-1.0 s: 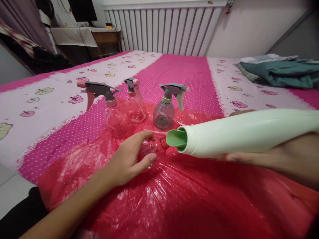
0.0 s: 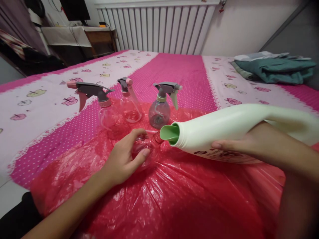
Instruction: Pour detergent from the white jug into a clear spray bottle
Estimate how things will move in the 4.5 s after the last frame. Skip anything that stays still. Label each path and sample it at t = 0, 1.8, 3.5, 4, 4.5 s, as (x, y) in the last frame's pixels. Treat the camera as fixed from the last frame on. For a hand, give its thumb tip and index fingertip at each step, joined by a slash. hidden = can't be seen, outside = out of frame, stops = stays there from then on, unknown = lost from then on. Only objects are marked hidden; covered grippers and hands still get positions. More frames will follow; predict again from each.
white detergent jug with green spout: (239, 132) hidden (236, 139) stops

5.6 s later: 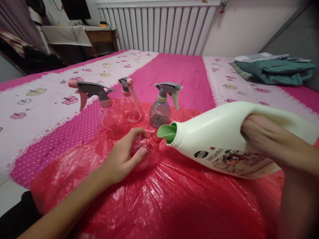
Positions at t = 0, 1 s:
right hand: (239, 123)/(245, 136) (232, 117)/(234, 125)

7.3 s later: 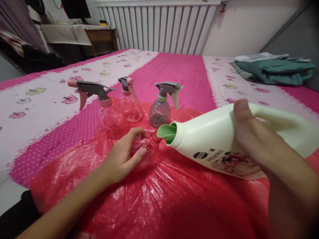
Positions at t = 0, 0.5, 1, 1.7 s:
white detergent jug with green spout: hidden hidden (235, 138) (237, 131)

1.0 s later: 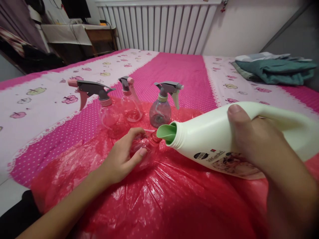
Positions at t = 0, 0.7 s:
white detergent jug with green spout: (236, 138) (238, 131)
right hand: (227, 106)/(223, 128) (232, 107)/(229, 120)

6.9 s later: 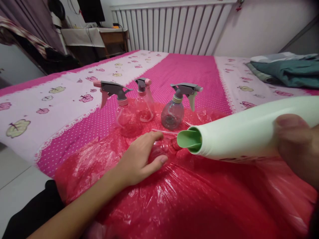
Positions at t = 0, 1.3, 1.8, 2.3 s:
white detergent jug with green spout: (259, 130) hidden (266, 143) (254, 145)

